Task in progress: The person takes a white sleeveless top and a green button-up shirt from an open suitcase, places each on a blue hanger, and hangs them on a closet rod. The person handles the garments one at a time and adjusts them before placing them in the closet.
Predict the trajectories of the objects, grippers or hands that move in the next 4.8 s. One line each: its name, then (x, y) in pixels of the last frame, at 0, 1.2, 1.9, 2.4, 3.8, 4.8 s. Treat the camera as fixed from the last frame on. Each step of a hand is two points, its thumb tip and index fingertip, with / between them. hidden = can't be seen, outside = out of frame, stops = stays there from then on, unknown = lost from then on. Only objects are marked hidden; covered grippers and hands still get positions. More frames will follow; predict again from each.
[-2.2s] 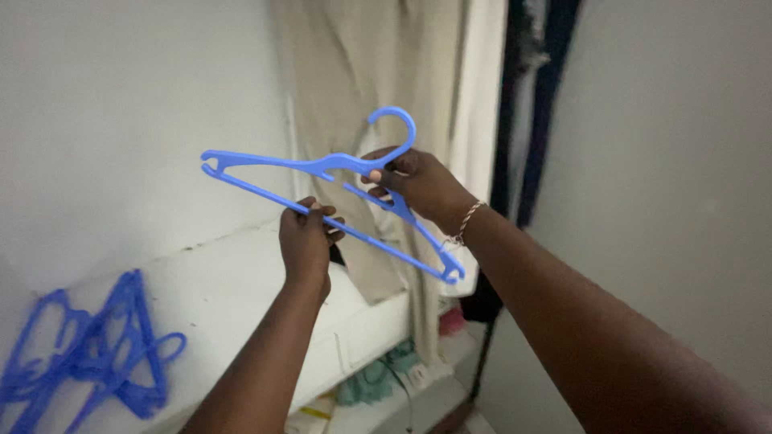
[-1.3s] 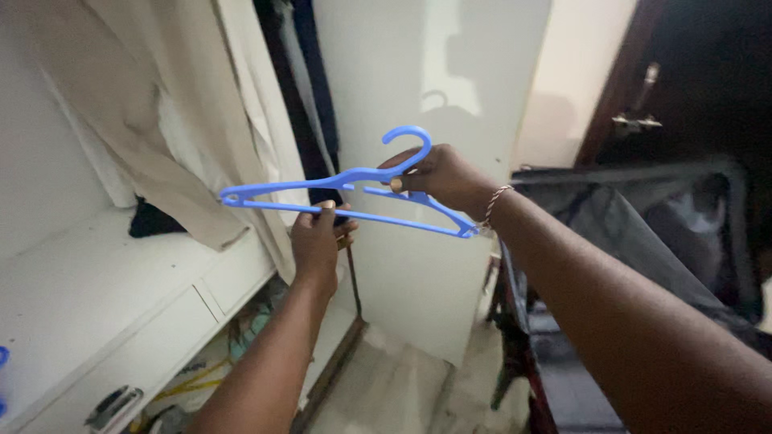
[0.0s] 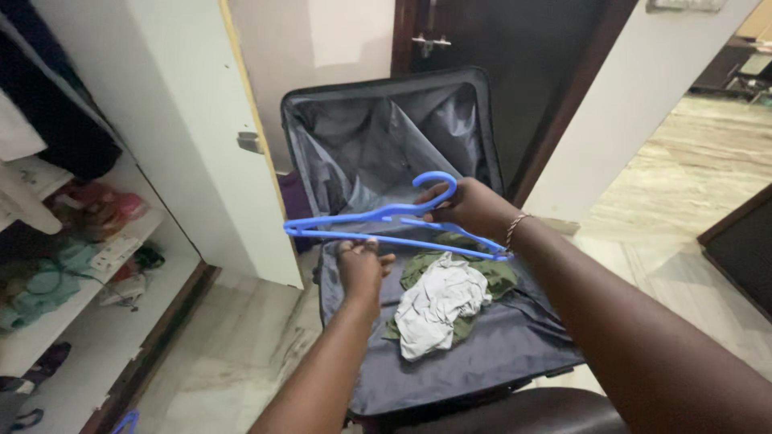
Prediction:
blue plastic hanger: (396, 224) (375, 345) (361, 348) (365, 336) (375, 345) (375, 345)
left hand: (372, 239)/(368, 240) (353, 335)/(356, 340) (331, 344)/(310, 341) (351, 333)/(329, 320) (441, 354)/(429, 338) (463, 339)/(445, 320)
right hand: (426, 220)/(420, 208) (418, 348)/(418, 331) (468, 333)/(466, 328) (464, 328)/(457, 320) (478, 338)/(465, 332) (464, 314)/(455, 313)

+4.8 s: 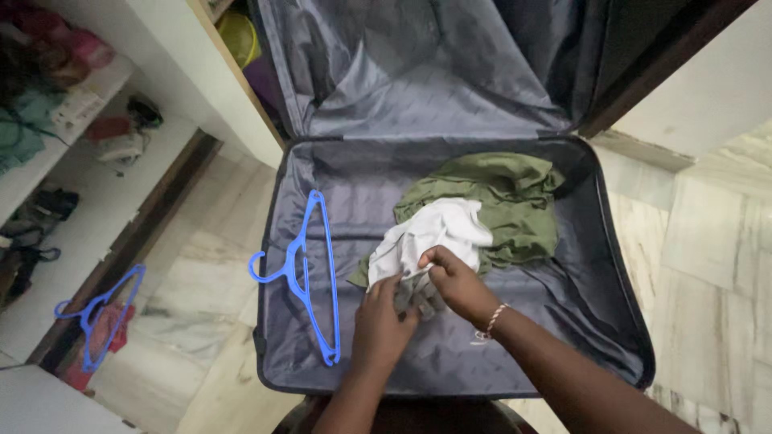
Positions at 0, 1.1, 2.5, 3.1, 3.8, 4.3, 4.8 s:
white sleeveless top: (428, 247) (464, 234) (518, 267) (488, 263) (541, 257) (492, 234) (501, 251)
left hand: (415, 308)/(399, 277) (360, 163)/(370, 150) (526, 99)/(548, 126) (475, 115)/(466, 92) (439, 125)/(449, 141) (335, 59)/(351, 99) (415, 121)/(425, 136)
right hand: (433, 273)/(422, 268) (591, 187)/(565, 146) (626, 186)/(608, 163) (615, 113)/(544, 150) (614, 140)/(577, 132) (737, 92)/(727, 42) (698, 126)/(671, 71)

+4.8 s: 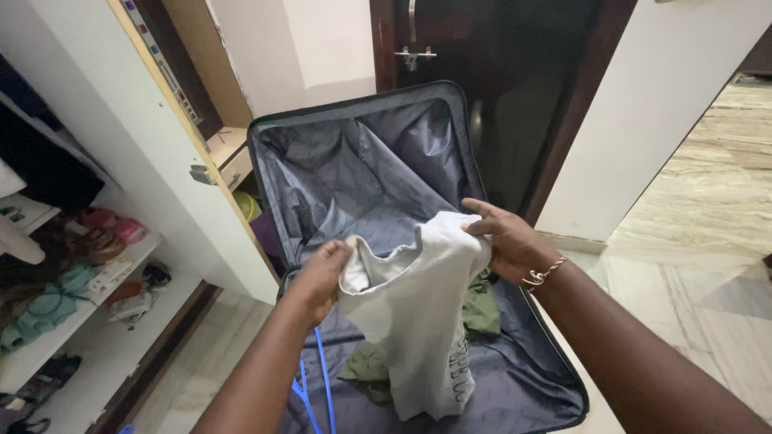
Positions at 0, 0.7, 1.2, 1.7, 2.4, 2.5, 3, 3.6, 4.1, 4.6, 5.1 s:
blue plastic hanger: (312, 383) (312, 383) (312, 383) (312, 383) (312, 383) (312, 383) (251, 327) (241, 314) (306, 266) (351, 297) (347, 338)
white sleeveless top: (416, 311) (406, 297) (392, 263) (404, 349) (394, 357) (388, 356) (383, 342) (385, 343) (383, 364) (382, 349) (383, 344)
left hand: (350, 243)/(358, 250) (301, 228)/(312, 208) (302, 222)/(298, 202) (344, 358)/(338, 344) (350, 390)/(342, 375) (348, 390)/(341, 377) (338, 395)/(329, 392) (339, 407)/(327, 398) (337, 388)/(326, 373) (342, 369)/(334, 355) (332, 363)/(326, 349)
right hand: (464, 227)/(464, 205) (486, 214)/(499, 158) (479, 229)/(478, 171) (493, 352)/(458, 341) (429, 366)/(425, 363) (397, 364)/(393, 362) (296, 396)/(318, 377) (312, 354)/(312, 352) (390, 307)/(389, 289) (422, 363)/(416, 350) (416, 395)/(408, 390)

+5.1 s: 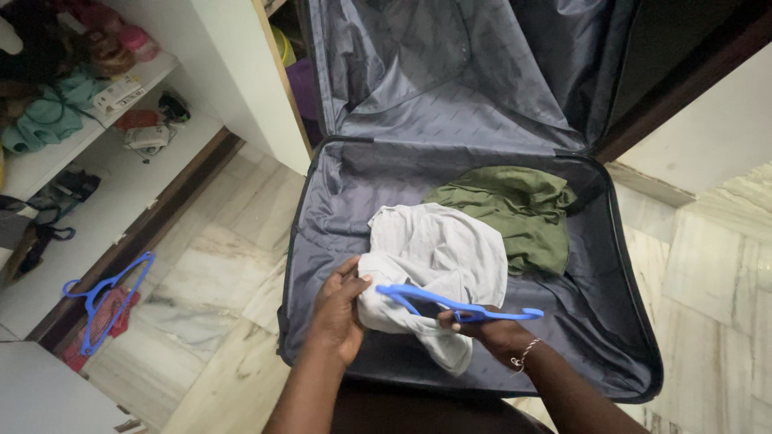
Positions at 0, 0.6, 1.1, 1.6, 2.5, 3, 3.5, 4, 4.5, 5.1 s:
blue plastic hanger: (449, 309) (426, 288) (447, 289) (450, 281) (477, 263) (530, 173) outside outside hidden hidden
white sleeveless top: (434, 271) (430, 263) (429, 268) (424, 269) (436, 280) (483, 235) (537, 173) (514, 75) outside outside
left hand: (368, 279)/(360, 258) (369, 285)/(367, 264) (346, 278)/(339, 262) (323, 275)/(314, 258) (361, 270)/(354, 249) (402, 207)/(407, 179) outside outside unknown
right hand: (453, 329)/(442, 320) (476, 293)/(463, 284) (495, 295)/(491, 289) (484, 295)/(493, 289) (503, 272)/(516, 266) (551, 179)/(552, 165) outside outside outside outside

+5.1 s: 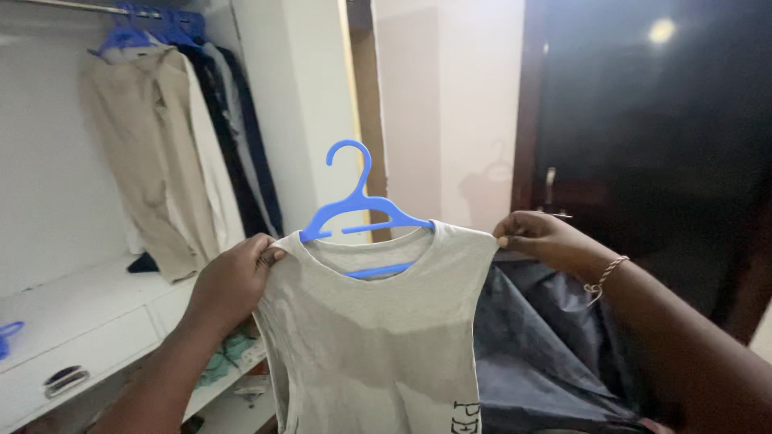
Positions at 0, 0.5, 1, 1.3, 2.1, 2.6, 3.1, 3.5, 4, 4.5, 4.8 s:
blue plastic hanger: (364, 224) (295, 220) (246, 209) (210, 203) (146, 169) (91, 146) (79, 96) (95, 65) (109, 47) (129, 21) (119, 16)
white sleeveless top: (374, 338) (311, 331) (266, 318) (237, 311) (182, 259) (130, 218) (98, 163) (106, 123) (119, 106) (134, 91) (124, 87)
left hand: (275, 252)/(272, 253) (206, 253)/(197, 255) (123, 267)/(120, 274) (88, 260)/(81, 263) (47, 222)/(34, 211) (7, 195)/outside outside (21, 96)/(12, 76) (28, 68)/(22, 48) outside outside
right hand: (496, 239)/(492, 237) (384, 232)/(389, 225) (328, 217)/(334, 210) (287, 208)/(298, 202) (213, 171)/(226, 168) (152, 142)/(163, 139) (124, 99)/(140, 97) (128, 74)/(144, 74) (138, 58)/(151, 58) (150, 33)/(155, 23) (140, 24)/(142, 13)

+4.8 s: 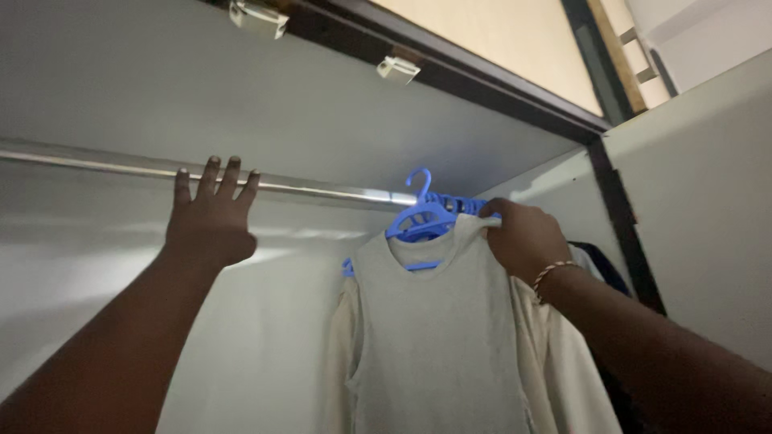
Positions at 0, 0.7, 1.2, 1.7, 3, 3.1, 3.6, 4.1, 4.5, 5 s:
blue plastic hanger: (425, 224) (427, 242) (427, 249) (429, 254) (429, 254) (429, 254) hidden hidden hidden hidden
white sleeveless top: (434, 338) (441, 364) (434, 371) (446, 384) stops
left hand: (242, 234)/(253, 173) (270, 251)/(264, 179) (275, 252)/(266, 182) (277, 253)/(268, 184) (282, 261)/(268, 195) (278, 259)/(263, 193) outside/(244, 429) outside outside outside
right hand: (489, 230)/(486, 215) (491, 254)/(486, 240) (479, 262)/(485, 256) (407, 335)/(407, 281) (445, 328)/(426, 281) (442, 328)/(426, 281) (425, 358)/(418, 306) outside outside outside

